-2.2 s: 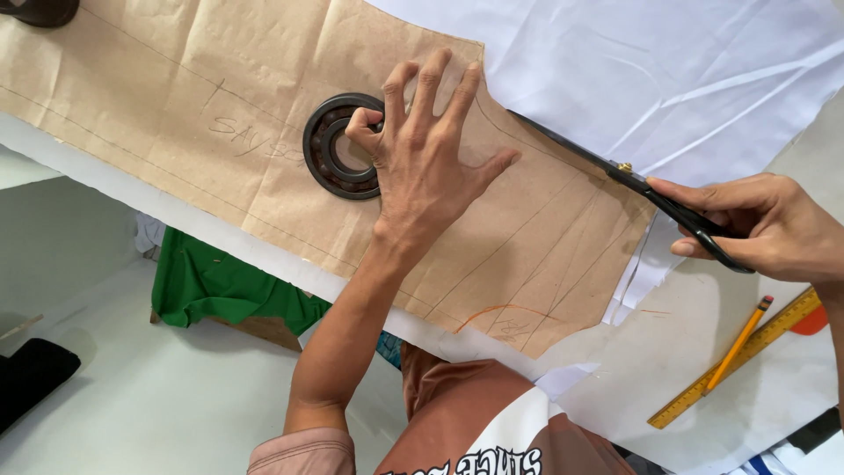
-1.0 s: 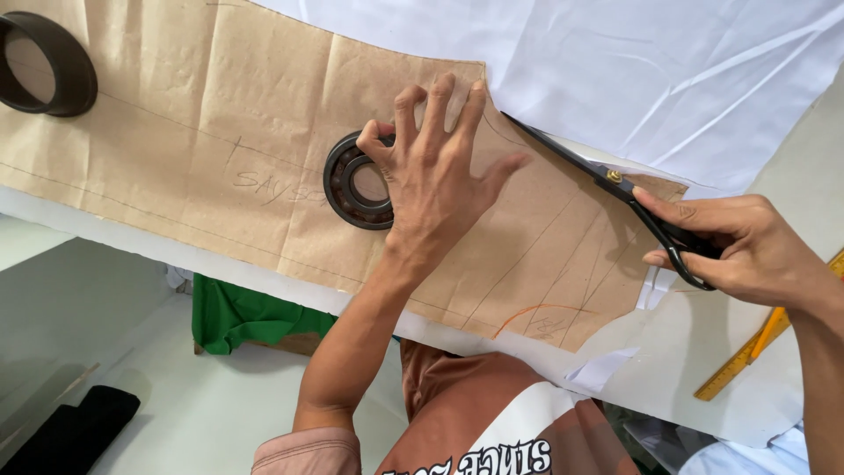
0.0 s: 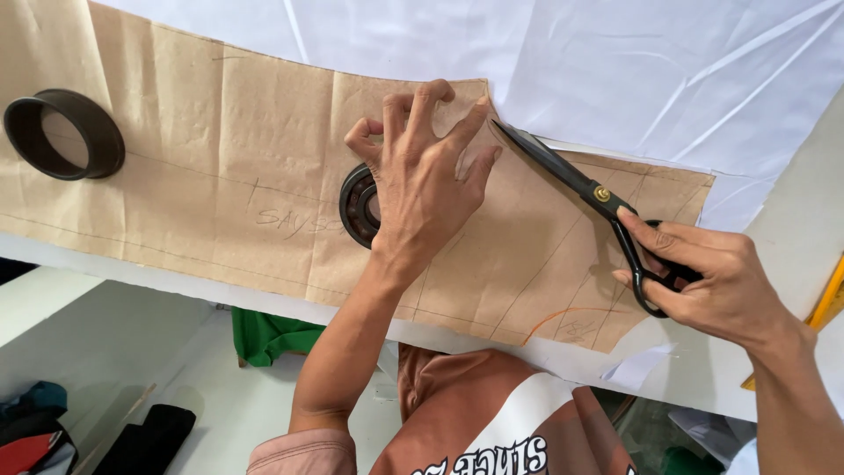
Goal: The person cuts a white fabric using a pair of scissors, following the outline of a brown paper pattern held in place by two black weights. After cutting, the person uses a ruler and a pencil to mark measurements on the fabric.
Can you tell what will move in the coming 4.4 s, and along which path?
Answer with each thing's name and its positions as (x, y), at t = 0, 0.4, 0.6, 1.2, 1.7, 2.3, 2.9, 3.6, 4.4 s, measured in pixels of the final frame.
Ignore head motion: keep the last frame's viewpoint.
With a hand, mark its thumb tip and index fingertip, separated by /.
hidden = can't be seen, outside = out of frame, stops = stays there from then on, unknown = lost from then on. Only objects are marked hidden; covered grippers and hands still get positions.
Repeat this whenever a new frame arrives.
black tailor's scissors: (603, 199) (588, 209) (579, 210) (560, 215) (548, 217) (539, 214) (527, 211) (517, 210) (626, 152)
left hand: (488, 144)/(489, 113) (490, 144)/(489, 112) (491, 144)/(489, 109) (494, 138)/(485, 104) (491, 134)/(481, 109) (469, 123)/(483, 105) (470, 126)/(479, 111) (468, 127)/(477, 103) (415, 154)/(454, 110)
right hand: (621, 272)/(620, 210) (600, 277)/(605, 223) (591, 280)/(595, 226) (570, 280)/(573, 233) (569, 291)/(558, 239) (543, 285)/(548, 235) (523, 283)/(534, 231) (506, 289)/(533, 232) (703, 222)/(655, 161)

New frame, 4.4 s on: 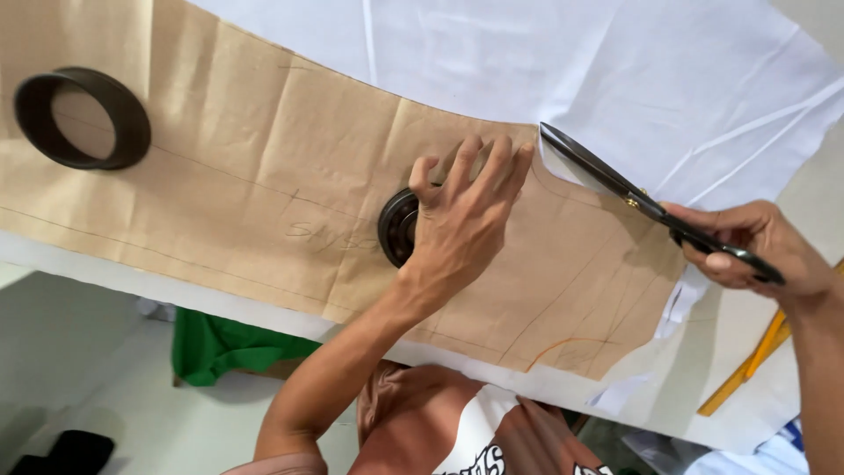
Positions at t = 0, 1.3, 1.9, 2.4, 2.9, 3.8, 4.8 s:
black tailor's scissors: (642, 201) (661, 140) (653, 138) (637, 137) (622, 137) (585, 139) (570, 145)
left hand: (473, 182)/(522, 146) (488, 170)/(525, 156) (493, 171)/(526, 154) (497, 169)/(525, 148) (492, 171)/(521, 149) (492, 170)/(516, 146) (403, 143)/(391, 112)
right hand: (708, 267)/(666, 211) (749, 186)/(687, 130) (738, 189)/(678, 129) (718, 192)/(663, 129) (701, 191)/(653, 132) (657, 194)/(613, 135) (641, 208)/(600, 144)

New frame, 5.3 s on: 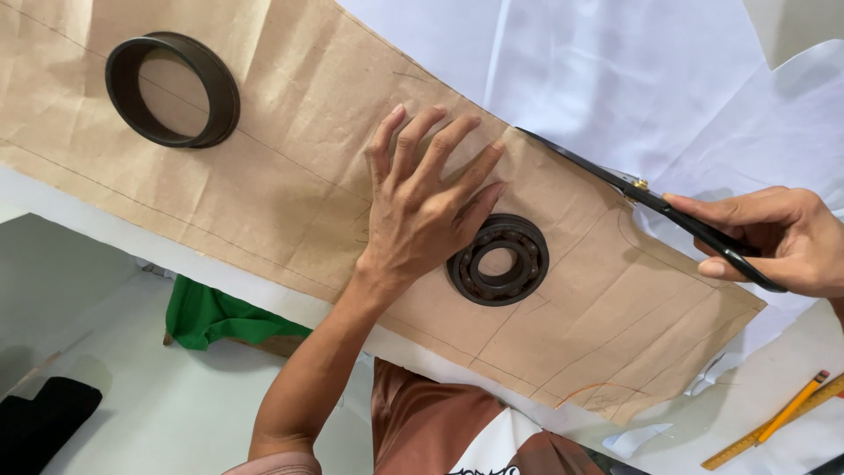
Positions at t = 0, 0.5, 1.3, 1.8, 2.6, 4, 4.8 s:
black tailor's scissors: (638, 194) (628, 189) (611, 184) (598, 180) (576, 171) (557, 161) (543, 147)
left hand: (504, 174)/(499, 147) (504, 175)/(499, 144) (499, 170)/(492, 140) (490, 166)/(484, 144) (473, 153)/(479, 143) (384, 78)/(346, 50) (386, 72)/(343, 43)
right hand: (700, 274)/(672, 199) (687, 270)/(660, 193) (667, 266)/(643, 187) (651, 261)/(628, 183) (628, 252)/(608, 175) (605, 244)/(585, 165) (591, 231)/(574, 154)

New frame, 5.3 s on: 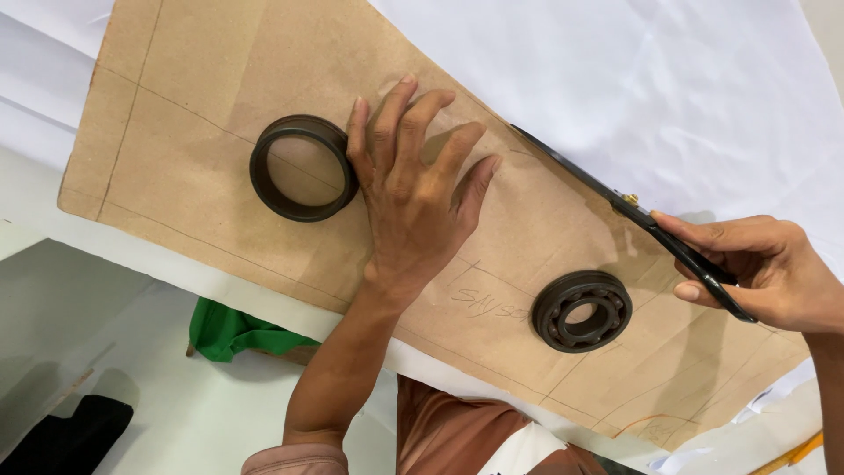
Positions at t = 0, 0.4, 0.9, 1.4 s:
black tailor's scissors: (629, 210) (625, 209) (620, 208) (612, 196)
right hand: (679, 295)/(662, 220) (676, 296)/(656, 221) (665, 293)/(653, 215) (655, 280)/(641, 206)

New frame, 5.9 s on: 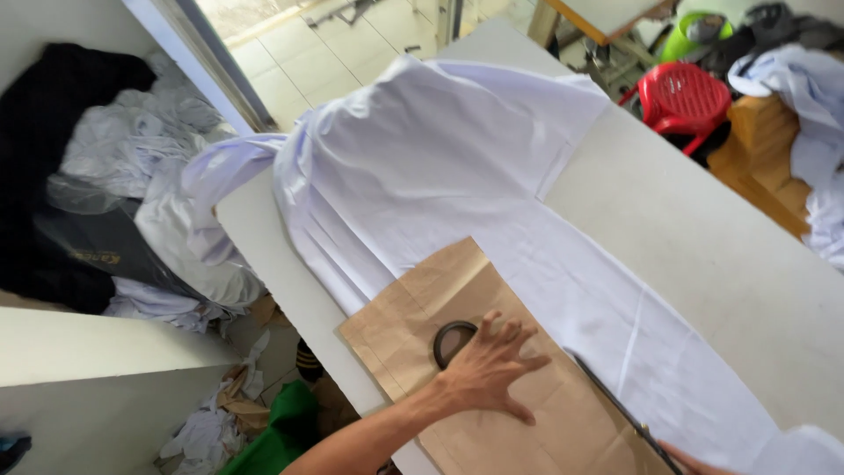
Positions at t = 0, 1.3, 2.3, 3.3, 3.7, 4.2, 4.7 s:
black tailor's scissors: (638, 429) (618, 408) (606, 403) (595, 389) (588, 380) (577, 367) (568, 359)
left hand: (527, 426)/(547, 356) (531, 414)/(542, 346) (534, 350)/(530, 324) (505, 305)/(489, 275) stops
right hand: (723, 448)/(699, 398) (657, 471)/(635, 421) (641, 466)/(621, 415) (627, 450)/(612, 400) (620, 439)/(606, 392) (608, 424)/(595, 377) (596, 414)/(585, 369)

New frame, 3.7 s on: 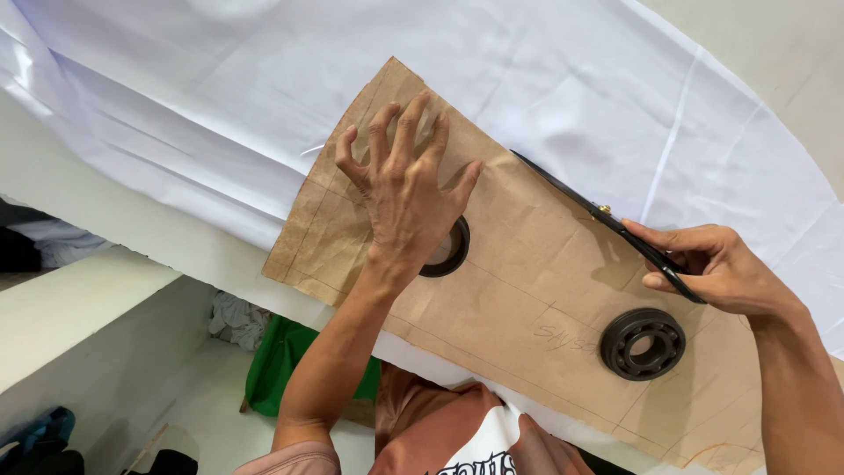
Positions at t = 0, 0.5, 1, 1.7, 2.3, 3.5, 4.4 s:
black tailor's scissors: (603, 216) (589, 206) (576, 198) (559, 187) (540, 174) (518, 159) (518, 157)
left hand: (478, 158)/(444, 121) (480, 158)/(444, 122) (479, 157)/(446, 122) (442, 133)/(444, 125) (446, 138)/(431, 106) stops
right hand: (645, 283)/(626, 226) (631, 273)/(613, 214) (617, 264)/(600, 206) (597, 253)/(582, 196) (578, 243)/(564, 184) (551, 228)/(541, 166) (548, 232)/(542, 167)

